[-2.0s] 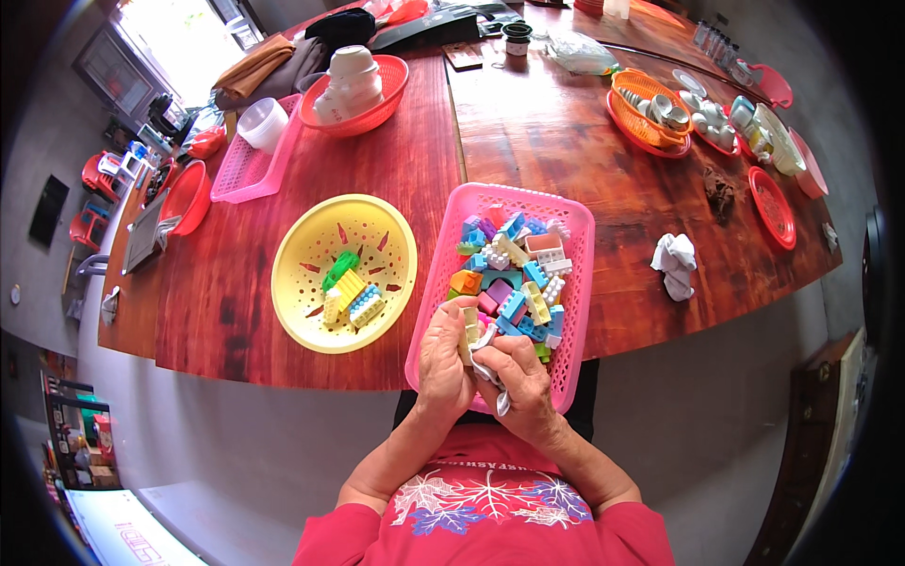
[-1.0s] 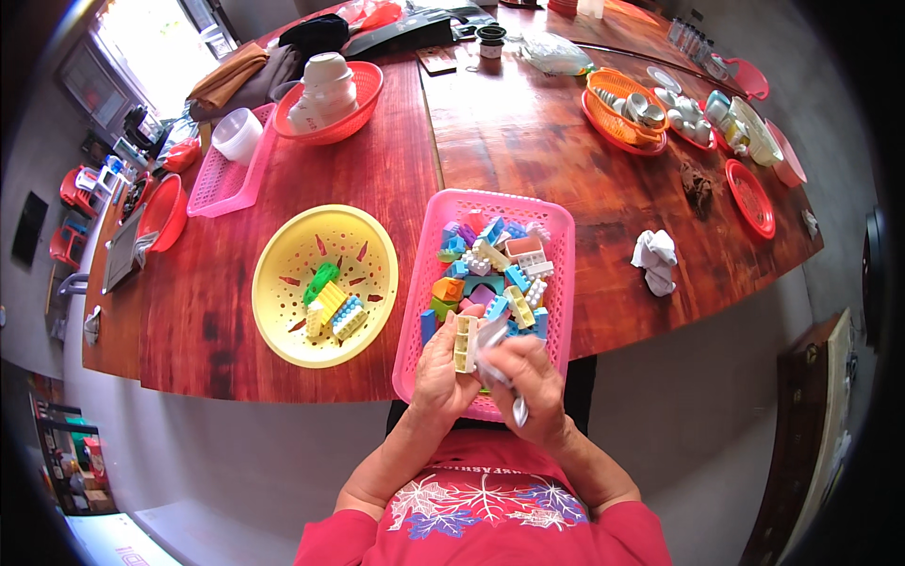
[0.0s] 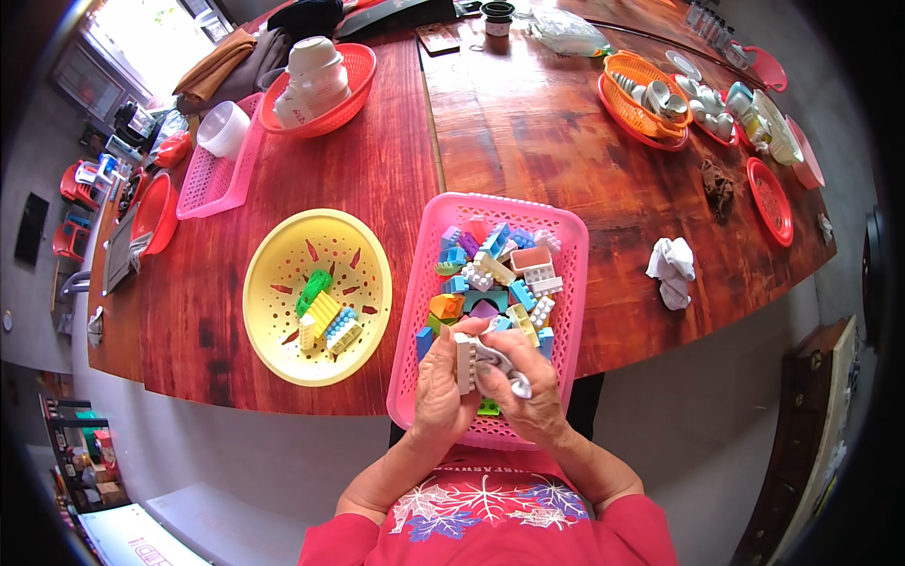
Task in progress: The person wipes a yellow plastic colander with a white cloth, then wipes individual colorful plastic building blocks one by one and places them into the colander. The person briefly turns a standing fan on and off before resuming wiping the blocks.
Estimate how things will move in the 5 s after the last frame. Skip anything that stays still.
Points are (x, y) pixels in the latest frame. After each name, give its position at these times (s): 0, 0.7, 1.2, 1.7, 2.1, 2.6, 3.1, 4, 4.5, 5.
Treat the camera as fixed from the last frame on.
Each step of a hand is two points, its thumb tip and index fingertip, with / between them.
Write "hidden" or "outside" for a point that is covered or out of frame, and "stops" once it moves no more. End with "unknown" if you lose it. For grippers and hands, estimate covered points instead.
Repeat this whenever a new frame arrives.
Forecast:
white wiping cloth: (499, 362) (570, 372) (570, 372) (575, 364) (581, 322) (497, 241) (554, 211) (849, 385) hidden hidden
long cream building block: (465, 362) (321, 306) (359, 301) (359, 301) (359, 301) (359, 301) (359, 301) hidden hidden hidden
orange-yellow building block: (447, 306) (447, 306) (447, 306) (454, 304) (467, 263) (502, 250) (538, 236) (839, 386) hidden hidden
pink basket of building blocks: (491, 314) (491, 314) (491, 314) (490, 323) (486, 293) (492, 277) stops
left hand: (428, 328)/(466, 325) (342, 300)/(327, 283) (445, 314)/(437, 293) (445, 314)/(446, 298) (465, 274)/(458, 251) (499, 285)/(488, 259) (537, 263)/(534, 219) (833, 407)/(836, 378) unknown
right hand: (481, 372)/(484, 347) (564, 378)/(565, 360) (566, 380)/(568, 363) (551, 361)/(573, 334) (566, 313)/(575, 299) (500, 262)/(503, 234) (555, 233)/(550, 210) (849, 390)/(847, 381) unknown

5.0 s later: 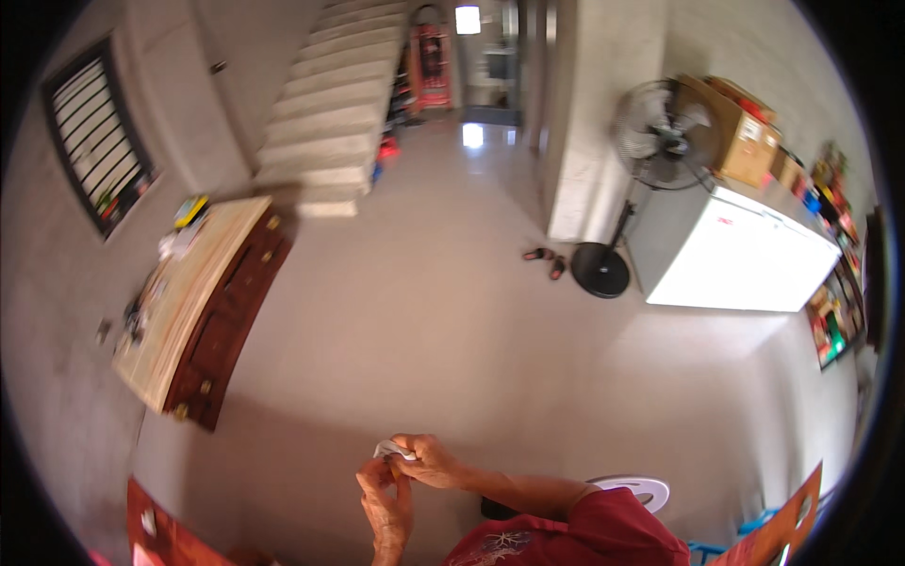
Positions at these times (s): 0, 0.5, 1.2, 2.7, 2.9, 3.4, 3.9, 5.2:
white wiping cloth: (392, 450) (563, 295) (624, 216) (656, 184) (652, 187) (639, 214) (633, 271) outside
orange-yellow building block: hidden hidden (615, 214) (649, 181) (644, 184) (633, 208) (632, 267) outside
left hand: (405, 474)/(386, 465) (552, 319)/(557, 308) (606, 210)/(611, 199) (665, 113)/(665, 113) (661, 108)/(665, 108) (594, 181)/(591, 181) (632, 266)/(630, 280) (617, 463)/(624, 447)
right hand: (394, 459)/(388, 456) (561, 295)/(551, 301) (624, 215)/(618, 217) (657, 181)/(657, 187) (651, 184)/(652, 190) (639, 209)/(641, 217) (626, 268)/(634, 269) outside

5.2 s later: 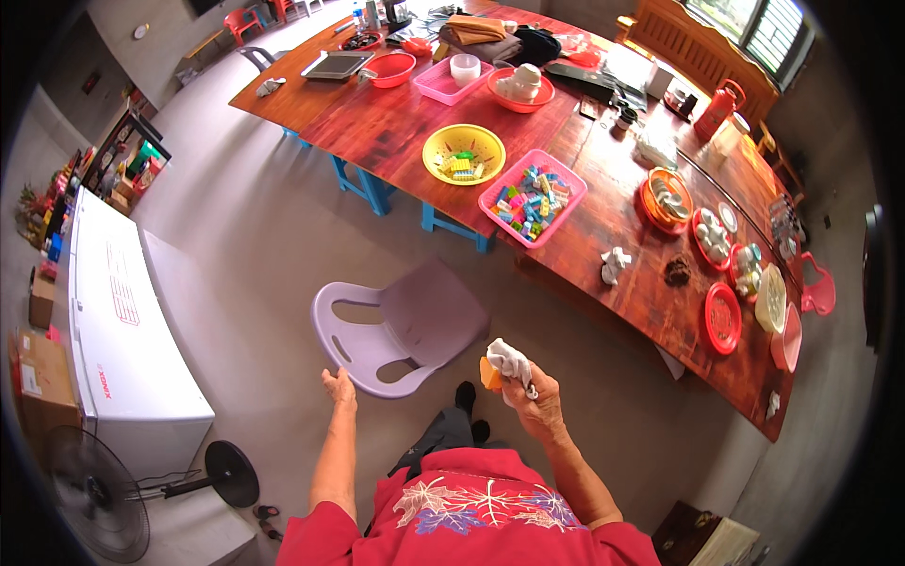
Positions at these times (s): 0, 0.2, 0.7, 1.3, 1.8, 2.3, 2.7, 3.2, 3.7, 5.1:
white wiping cloth: (509, 362) (519, 313) (528, 222) (508, 170) (461, 148) (459, 150) (452, 176) (447, 192) (464, 207) (468, 203)
orange-yellow building block: (489, 374) (502, 311) (528, 204) (507, 148) (457, 128) (452, 138) (451, 151) (450, 170) (449, 191) (455, 189)
lavender plastic chair: (400, 328) (402, 331) (408, 361) (402, 340) hidden hidden hidden hidden hidden hidden
left hand: (343, 366)/(326, 370) (342, 370)/(340, 375) (367, 438)/(354, 443) (366, 281)/(362, 287) (446, 153)/(455, 153) (448, 157)/(451, 154) (440, 178)/(446, 179) (434, 192)/(441, 194) (437, 201)/(449, 201) (460, 215)/(447, 193)
right hand: (506, 379)/(502, 360) (518, 326)/(512, 313) (534, 234)/(525, 225) (512, 180)/(506, 173) (464, 160)/(462, 142) (464, 160)/(457, 144) (458, 191)/(451, 172) (448, 204)/(446, 189) (458, 215)/(460, 202) (464, 212)/(468, 203)

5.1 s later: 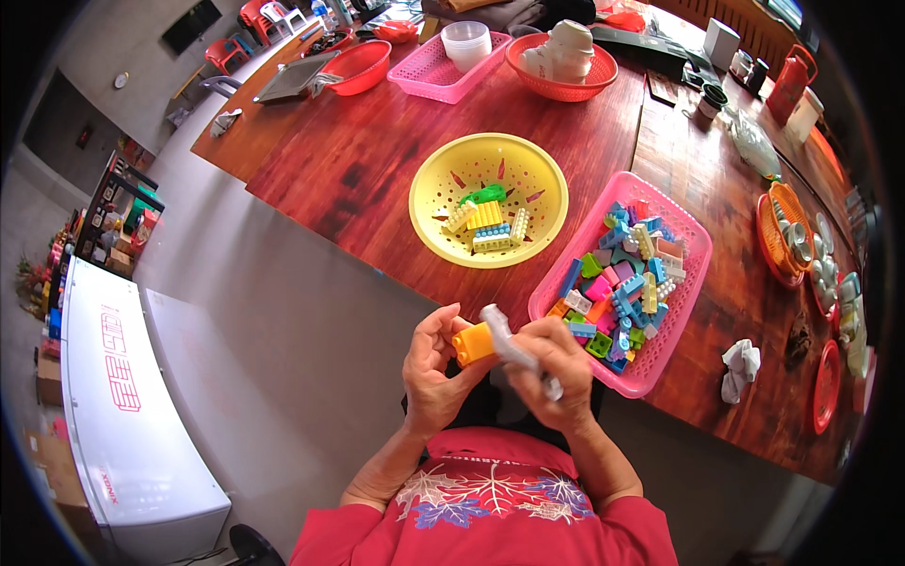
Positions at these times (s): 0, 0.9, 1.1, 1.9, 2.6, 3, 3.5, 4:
white wiping cloth: (509, 344) (510, 330) (526, 340) (519, 378) (557, 381) (572, 371) (558, 383) (557, 393)
orange-yellow building block: (474, 344) (496, 358) (508, 342) (465, 229) (482, 244) stops
yellow plastic colander: (488, 200) (488, 200) (488, 200) (488, 200) (488, 199) (481, 229) (506, 228) (506, 228)
light blue building block: (629, 287) (629, 287) (629, 287) (629, 287) (629, 287) (629, 287) (629, 287) (612, 295)
left hand: (494, 360)/(461, 312) (507, 372)/(476, 321) (514, 362)/(496, 325) (466, 226)/(456, 206) (485, 274)/(488, 255) (451, 303)/(460, 294) (599, 307)/(601, 285) (616, 301)/(605, 287)
right hand: (502, 363)/(509, 346) (510, 343)/(502, 329) (535, 325)/(508, 320) (533, 402)/(523, 376) (565, 392)/(561, 371) (571, 378)/(582, 350) (560, 398)/(568, 362) (559, 410)/(567, 370)

